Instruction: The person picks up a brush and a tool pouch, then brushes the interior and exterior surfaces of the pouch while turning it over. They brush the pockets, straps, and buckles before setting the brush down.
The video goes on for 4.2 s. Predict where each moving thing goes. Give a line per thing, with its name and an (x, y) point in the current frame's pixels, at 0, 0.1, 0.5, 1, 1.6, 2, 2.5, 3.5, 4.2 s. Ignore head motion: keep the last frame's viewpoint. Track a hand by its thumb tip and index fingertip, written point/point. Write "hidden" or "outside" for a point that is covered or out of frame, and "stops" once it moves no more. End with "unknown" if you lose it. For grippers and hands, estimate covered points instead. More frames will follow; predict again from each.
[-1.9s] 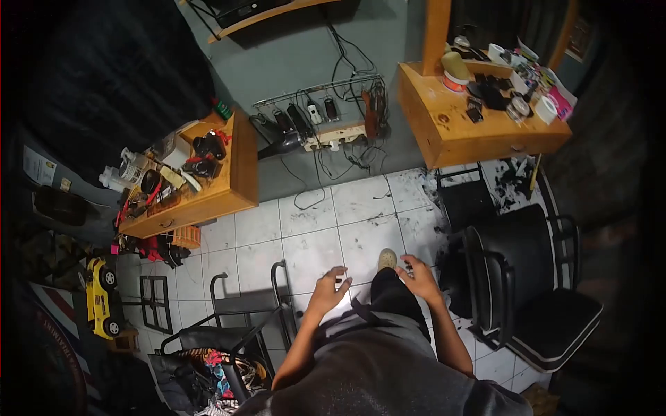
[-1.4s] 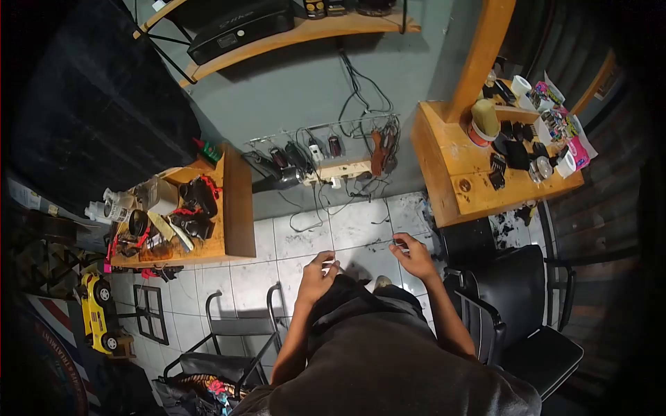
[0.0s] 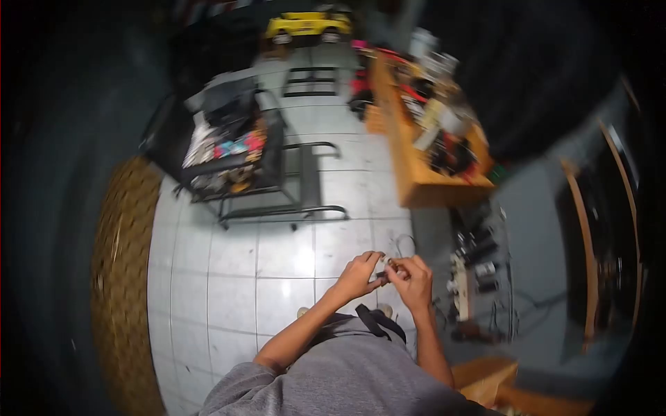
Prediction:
wooden hand brush: (390, 270) (341, 270) (222, 296) (165, 233) (144, 171) (153, 139) (191, 90) (233, 100) (236, 120)
left hand: (381, 278)/(383, 257) (331, 281)/(330, 260) (197, 295)/(191, 283) (140, 231)/(136, 224) (106, 186)/(107, 184) (122, 141)/(122, 140) (170, 83)/(171, 82) (227, 58)/(230, 59) (241, 99)/(254, 98)
right hand: (392, 270)/(395, 262) (329, 280)/(329, 269) (211, 277)/(216, 291) (144, 214)/(148, 220) (126, 165)/(132, 163) (138, 130)/(147, 127) (176, 81)/(181, 82) (219, 75)/(219, 81) (224, 97)/(223, 101)

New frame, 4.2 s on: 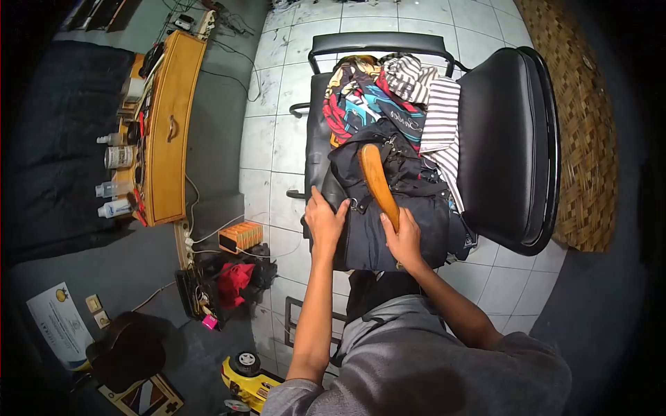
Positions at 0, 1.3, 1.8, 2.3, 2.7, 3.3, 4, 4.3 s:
wooden hand brush: (379, 187) (353, 386) (424, 405) outside outside outside (430, 387) outside
black fabric tool pouch with straps: (395, 206) (361, 369) (393, 397) (423, 412) outside outside outside outside
left hand: (345, 198)/(313, 184) (347, 372)/(349, 364) outside/(384, 411) outside outside outside outside outside
right hand: (386, 215)/(391, 212) (359, 404)/(363, 400) (414, 415)/(417, 415) outside outside outside (428, 397)/(424, 394) outside

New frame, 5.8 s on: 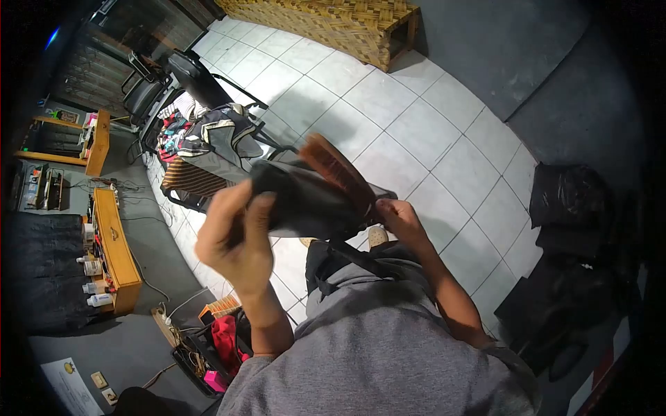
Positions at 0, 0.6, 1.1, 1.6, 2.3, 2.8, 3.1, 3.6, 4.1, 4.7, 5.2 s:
wooden hand brush: (339, 176) (315, 173) (392, 211) (363, 190) (312, 177) (331, 185) (309, 181) (328, 164) (365, 215) (353, 183) (367, 143)
black fabric tool pouch with straps: (310, 204) (320, 217) (311, 213) (300, 203) (271, 212) (273, 219) (237, 198) (254, 174) (256, 170) (256, 135) (276, 174)
left hand: (265, 192)/(252, 182) (298, 180)/(287, 164) (250, 189)/(242, 171) (244, 188)/(219, 142) (216, 201)/(172, 169) (239, 222)/(189, 188) (212, 224)/(156, 183) (238, 195)/(174, 171) (203, 220)/(158, 163) (133, 249)/(132, 133) (200, 252)/(174, 180)
right hand: (378, 204)/(381, 220) (375, 224)/(373, 235) (405, 226)/(410, 236) (384, 216)/(385, 218) (355, 207)/(356, 212) (367, 219)/(368, 230) (348, 212)/(348, 211) (360, 214)/(358, 218) (385, 226)/(389, 227) (374, 220)/(376, 217) (398, 201)/(391, 218)

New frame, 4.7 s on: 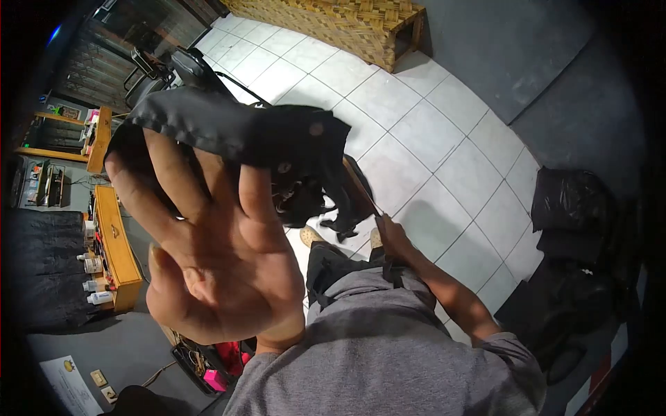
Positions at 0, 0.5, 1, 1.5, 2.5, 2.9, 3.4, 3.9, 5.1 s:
wooden hand brush: (358, 186) (375, 148) (379, 238) (345, 161) (358, 200) (340, 177) (388, 234) (305, 187) (382, 211)
black fabric tool pouch with straps: (268, 146) (286, 183) (284, 189) (272, 198) (291, 226) (316, 219) (294, 216) (290, 226) (333, 251)
left hand: (139, 268)/(133, 142) (207, 264)/(178, 187) (206, 253)/(212, 157) (208, 269)/(207, 170) (256, 216)/(224, 178) (275, 203)/(275, 184) (230, 209)/(234, 190) (234, 210)/(242, 196) (280, 244)/(287, 250)
right hand: (378, 223)/(380, 221) (405, 208)/(397, 224) (398, 238)/(405, 240) (364, 231)/(361, 236) (377, 226)/(379, 222) (371, 208)/(369, 221) (399, 237)/(402, 239) (353, 223)/(353, 224) (403, 225)/(409, 233)

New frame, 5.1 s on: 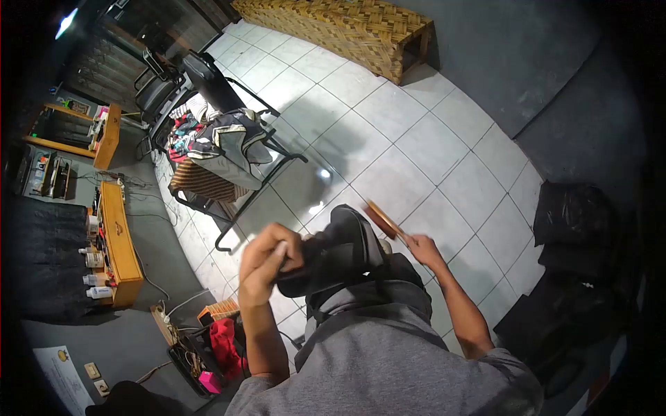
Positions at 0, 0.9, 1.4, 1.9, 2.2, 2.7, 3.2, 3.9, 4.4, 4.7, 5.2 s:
wooden hand brush: (384, 222) (320, 268) (361, 214) (301, 262) (325, 220) (325, 250) (281, 224) (340, 143) (396, 215) (317, 114) (361, 185)
black fabric tool pouch with straps: (333, 255) (277, 302) (204, 329) (177, 331) (176, 331) (193, 301) (255, 238) (335, 173) (274, 121) (273, 117) (214, 100)
left hand: (282, 246)/(289, 252) (245, 350)/(255, 360) (170, 379)/(182, 386) (141, 349)/(154, 358) (138, 336)/(144, 344) (134, 297)/(137, 305) (160, 240)/(169, 248) (300, 160)/(303, 154) (202, 100)/(217, 100) (250, 87)/(251, 74) (189, 89)/(198, 74)
right hand: (405, 236)/(410, 244) (359, 238)/(372, 244) (372, 214)/(384, 207) (334, 263)/(346, 267) (344, 241)/(352, 249) (349, 259)/(357, 267) (335, 236)/(335, 239) (397, 183)/(391, 205) (403, 221)/(411, 229) (346, 158)/(342, 172) (369, 202)/(377, 203)

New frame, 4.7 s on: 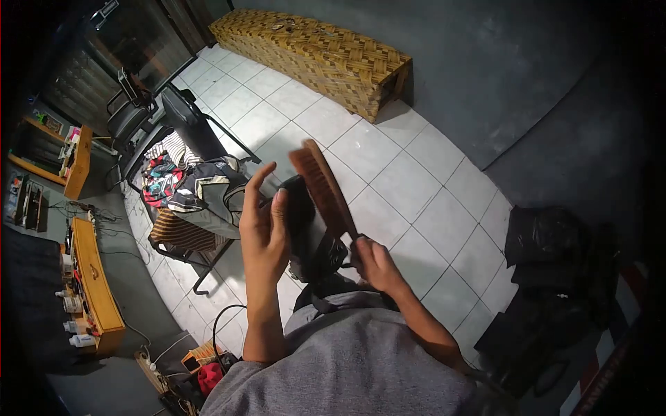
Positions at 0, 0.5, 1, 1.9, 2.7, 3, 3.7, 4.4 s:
wooden hand brush: (326, 192) (349, 240) (328, 199) (395, 263) (396, 260) (416, 224) (411, 248) (408, 286)
black fabric tool pouch with straps: (309, 229) (232, 197) (251, 168) (399, 189) (443, 238) (442, 263) (477, 281) (465, 280)
left hand: (280, 191)/(276, 169) (197, 177)/(203, 152) (216, 149)/(230, 123) (354, 161)/(347, 133) (416, 234)/(387, 199) (407, 261)/(376, 236) (462, 290)/(436, 264) (447, 296)/(417, 279)
right hand: (358, 243)/(351, 252) (358, 256)/(365, 256) (340, 227)/(337, 228) (407, 269)/(404, 265) (408, 272)/(407, 268) (439, 258)/(432, 273) (426, 265)/(424, 277) (424, 293)/(424, 295)

